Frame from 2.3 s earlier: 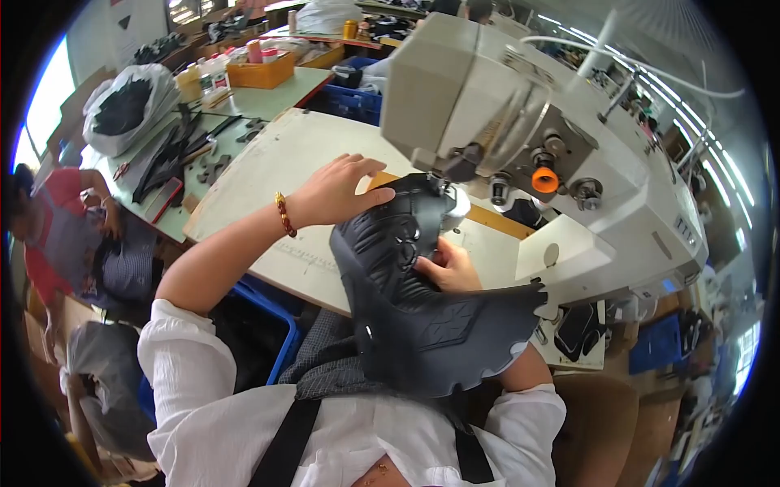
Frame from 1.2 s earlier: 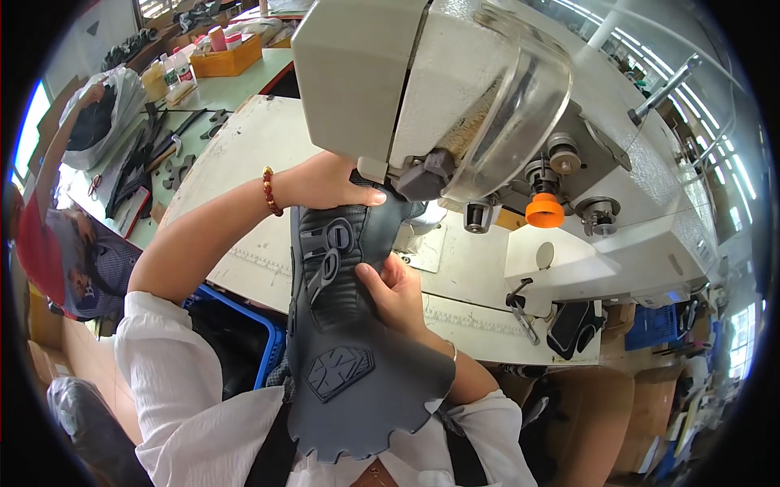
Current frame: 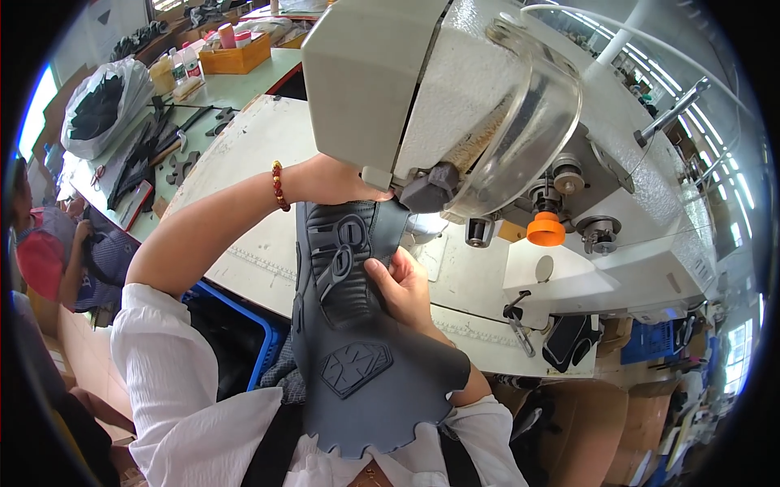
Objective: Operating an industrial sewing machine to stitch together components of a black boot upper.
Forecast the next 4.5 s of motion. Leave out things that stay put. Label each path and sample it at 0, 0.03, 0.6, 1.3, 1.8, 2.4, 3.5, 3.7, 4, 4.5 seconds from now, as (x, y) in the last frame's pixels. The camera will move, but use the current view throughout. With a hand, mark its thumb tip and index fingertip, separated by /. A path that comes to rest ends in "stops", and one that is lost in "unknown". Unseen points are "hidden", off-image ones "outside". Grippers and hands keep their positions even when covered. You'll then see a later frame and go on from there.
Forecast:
black boot upper: (356, 310) (356, 310) (363, 311) (378, 312) (416, 305) (443, 308) (408, 317) (387, 311) (368, 298) (365, 278)
left hand: (384, 202)/(387, 173) (384, 202)/(387, 173) (386, 202)/(387, 174) (388, 196)/(395, 160) (389, 206)/(388, 200) (384, 222)/(379, 214) (385, 208)/(391, 183) (388, 198)/(397, 187) (381, 178)/(396, 169) (387, 288)/(363, 207)
right hand: (368, 259)/(368, 253) (368, 258)/(369, 253) (374, 261)/(370, 250) (384, 277)/(384, 245) (415, 276)/(440, 271) (434, 278)/(429, 266) (410, 280)/(402, 262) (394, 275)/(392, 267) (380, 261)/(379, 251) (388, 255)/(390, 240)

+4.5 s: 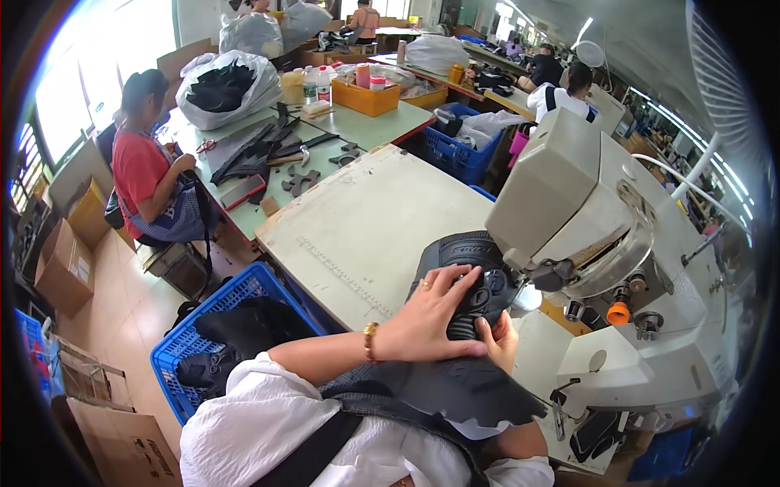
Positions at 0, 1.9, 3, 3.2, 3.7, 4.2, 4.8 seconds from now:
black boot upper: (461, 329) (452, 343) (455, 341) (457, 340) (460, 341) (478, 351) (478, 350)
left hand: (481, 340)/(484, 272) (439, 300)/(449, 297) (444, 289)/(459, 280) (447, 289)/(463, 278) (450, 288)/(463, 284) (466, 307)/(476, 302) (468, 295)/(475, 288)

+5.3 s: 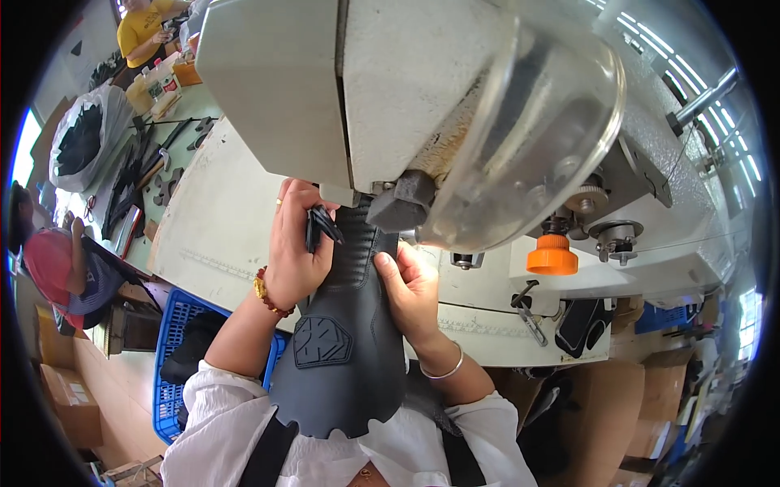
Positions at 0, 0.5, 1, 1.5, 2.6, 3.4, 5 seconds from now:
black boot upper: (350, 298) (347, 294) (348, 295) (348, 291) (344, 279) (339, 268) (323, 228)
left hand: (322, 226)/(324, 206) (319, 218)/(321, 204) (320, 218)/(322, 202) (319, 215)/(319, 191) (333, 189)/(320, 167) unknown
right hand: (379, 255)/(368, 264) (383, 272)/(375, 251) (384, 268)/(376, 247) (386, 260)/(379, 251) (386, 256)/(394, 260) (390, 256)/(399, 269) (388, 238)/(388, 236)

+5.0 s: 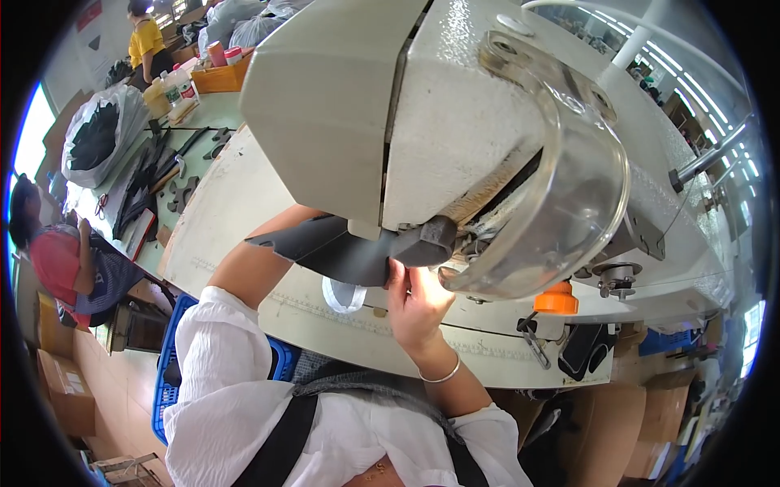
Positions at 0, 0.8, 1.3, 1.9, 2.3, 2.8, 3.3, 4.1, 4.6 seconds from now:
black boot upper: (339, 250) (331, 231) (361, 233) (219, 228) (268, 325) (265, 322) (257, 247) (285, 251) (308, 258)
right hand: (402, 262)/(402, 261) (397, 251)/(403, 262) (409, 250)/(410, 267) (380, 289)/(389, 272) (359, 286)/(355, 266) (355, 298)/(346, 270) (383, 248)/(374, 240) (403, 269)/(399, 259) (406, 276)/(399, 278)

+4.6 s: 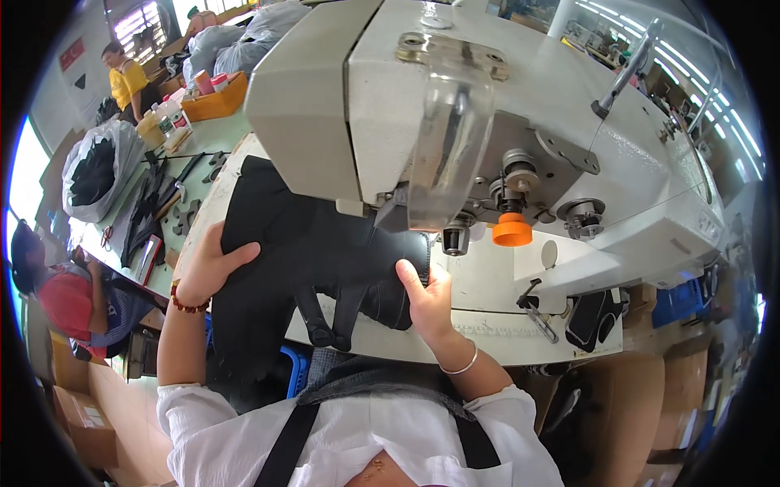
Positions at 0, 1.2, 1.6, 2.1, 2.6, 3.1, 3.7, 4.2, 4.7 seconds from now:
black boot upper: (311, 253) (315, 258) (315, 254) (316, 256) (311, 253) (311, 253) (308, 247) (306, 242) (295, 238)
left hand: (257, 245)/(257, 228) (259, 249)/(258, 229) (262, 251)/(260, 228) (262, 247)/(260, 226) (261, 241)/(262, 220) (257, 240)/(256, 220) (259, 221)/(264, 200) (261, 206)/(267, 189) (263, 192)/(270, 182)
right hand: (402, 260)/(396, 263) (399, 271)/(396, 266) (402, 265)/(406, 291) (401, 267)/(407, 296) (400, 265)/(400, 287) (400, 266)/(397, 263) (397, 270)/(396, 264) (401, 258)/(401, 253) (388, 278)/(386, 287)

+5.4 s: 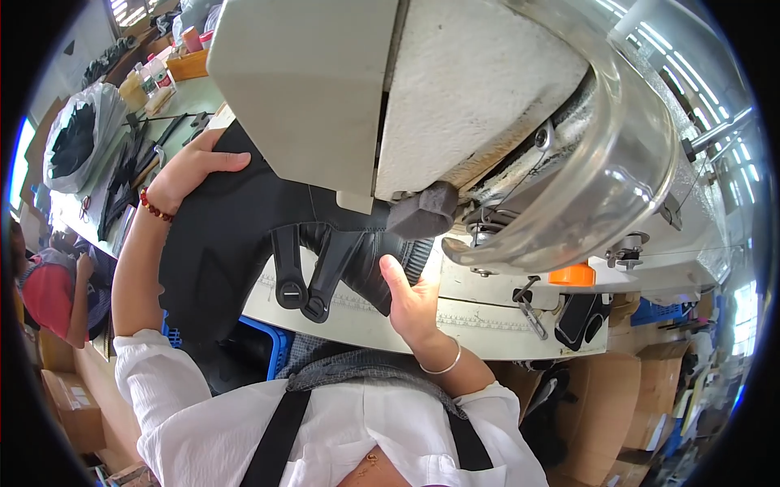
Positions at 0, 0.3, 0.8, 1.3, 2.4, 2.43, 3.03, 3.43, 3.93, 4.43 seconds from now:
left hand: (243, 154)/(250, 136) (244, 154)/(249, 139) (245, 155)/(251, 137) (246, 153)/(253, 135) (249, 175)/(258, 143) (248, 177)/(257, 143) (255, 163)/(263, 138) (258, 156)/(266, 135) stops
right hand: (382, 265)/(397, 229) (384, 261)/(394, 229) (389, 258)/(382, 240) (391, 255)/(382, 242) (726, 272)/(715, 268) stops

